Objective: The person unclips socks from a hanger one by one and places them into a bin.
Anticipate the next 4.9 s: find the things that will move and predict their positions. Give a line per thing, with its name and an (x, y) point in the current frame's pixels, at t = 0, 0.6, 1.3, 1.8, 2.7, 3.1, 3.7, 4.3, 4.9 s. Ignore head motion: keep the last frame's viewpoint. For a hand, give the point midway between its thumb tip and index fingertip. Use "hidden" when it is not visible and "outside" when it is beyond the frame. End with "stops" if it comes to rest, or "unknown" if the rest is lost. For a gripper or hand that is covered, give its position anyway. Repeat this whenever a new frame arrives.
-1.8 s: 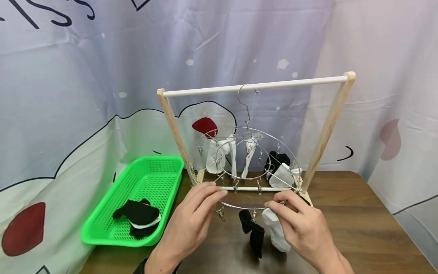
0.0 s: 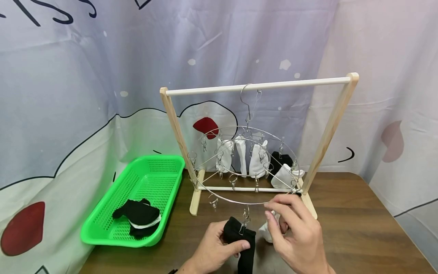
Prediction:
black sock: (244, 244) (247, 243) (173, 215) (140, 211) (143, 214) stops
left hand: (247, 243) (251, 243) (171, 204) (125, 200) (214, 206) (237, 206) (224, 203) (210, 196) unknown
right hand: (265, 214) (249, 222) (250, 223) (250, 222) (248, 221) (249, 221) (302, 191) (288, 197) (277, 202)

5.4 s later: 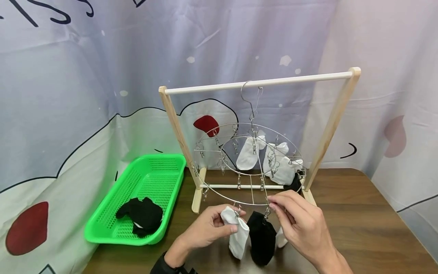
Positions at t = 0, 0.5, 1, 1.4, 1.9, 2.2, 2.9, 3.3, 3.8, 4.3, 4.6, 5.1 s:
white sock: (237, 232) (245, 241) (247, 242) (249, 245) (250, 248) (236, 249) (148, 204) (144, 211) (140, 215) stops
left hand: (240, 224) (244, 235) (245, 235) (248, 239) (252, 244) (236, 236) (134, 195) (122, 202) (197, 199) (239, 207) (233, 204) (217, 198)
right hand: (271, 205) (272, 204) (272, 205) (247, 217) (246, 220) (249, 220) (248, 224) (247, 223) (244, 221) (244, 224) (253, 224) (284, 199)

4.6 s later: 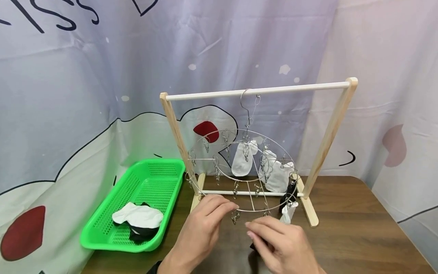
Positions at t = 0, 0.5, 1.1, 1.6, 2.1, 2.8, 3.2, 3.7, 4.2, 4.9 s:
black sock: (259, 235) (259, 235) (259, 235) (248, 238) (246, 249) (247, 250) (248, 252) (220, 245) (148, 206) (143, 219)
left hand: (230, 210) (215, 203) (228, 227) (245, 236) (248, 238) (250, 241) (250, 245) (220, 231) (136, 198) unknown
right hand: (251, 230) (282, 205) (277, 208) (275, 209) (273, 209) (250, 225) (247, 226) (250, 223) (249, 226) (247, 228)

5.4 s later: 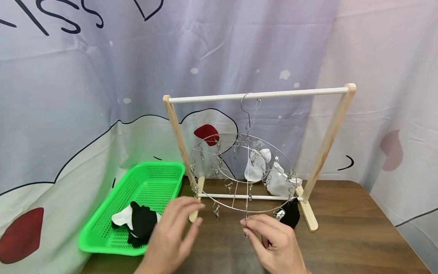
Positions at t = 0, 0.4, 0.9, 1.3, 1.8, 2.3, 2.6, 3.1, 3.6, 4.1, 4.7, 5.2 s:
white sock: (281, 215) (281, 215) (281, 215) (281, 215) (281, 215) (281, 215) (281, 215) (240, 236) (243, 247) (243, 251) (242, 247) (221, 248)
left hand: (200, 212) (235, 220) (225, 216) (212, 209) (205, 206) (204, 200) (211, 223) (245, 238) (245, 241) (248, 244) (245, 242) (223, 240)
right hand: (246, 230) (243, 234) (249, 232) (291, 205) (290, 201) (284, 206) (279, 208) (276, 209) (278, 207) (245, 227) stops

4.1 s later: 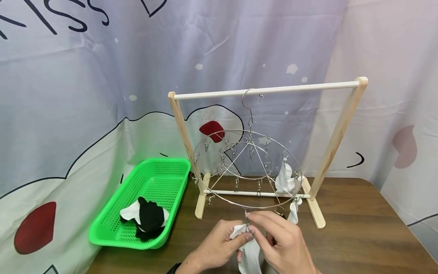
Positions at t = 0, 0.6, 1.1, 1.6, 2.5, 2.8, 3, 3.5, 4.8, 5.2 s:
white sock: (249, 250) (248, 247) (227, 248) (146, 210) (140, 217) stops
black sock: (284, 236) (284, 236) (284, 236) (284, 236) (284, 236) (284, 236) (284, 236) (284, 236) (284, 236) (244, 241)
left hand: (254, 241) (251, 239) (228, 237) (139, 197) (166, 197) (231, 216) (242, 213) (232, 208) (243, 234) (248, 236)
right hand: (251, 225) (252, 224) (254, 225) (251, 227) (249, 228) (246, 229) (245, 228) (278, 210) (278, 211) (271, 213)

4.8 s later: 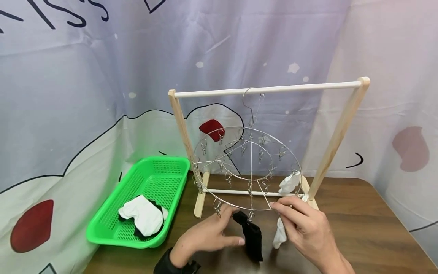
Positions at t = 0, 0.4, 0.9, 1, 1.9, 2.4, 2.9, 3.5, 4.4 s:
black sock: (251, 237) (248, 242) (252, 248) (253, 248) (249, 255) (168, 214) (146, 212) stops
left hand: (243, 233) (248, 235) (251, 238) (252, 239) (251, 251) (162, 199) (124, 193) (242, 205) (227, 208)
right hand: (279, 211) (272, 213) (280, 209) (278, 215) (257, 229) (257, 227) (255, 226) (253, 226) (284, 208)

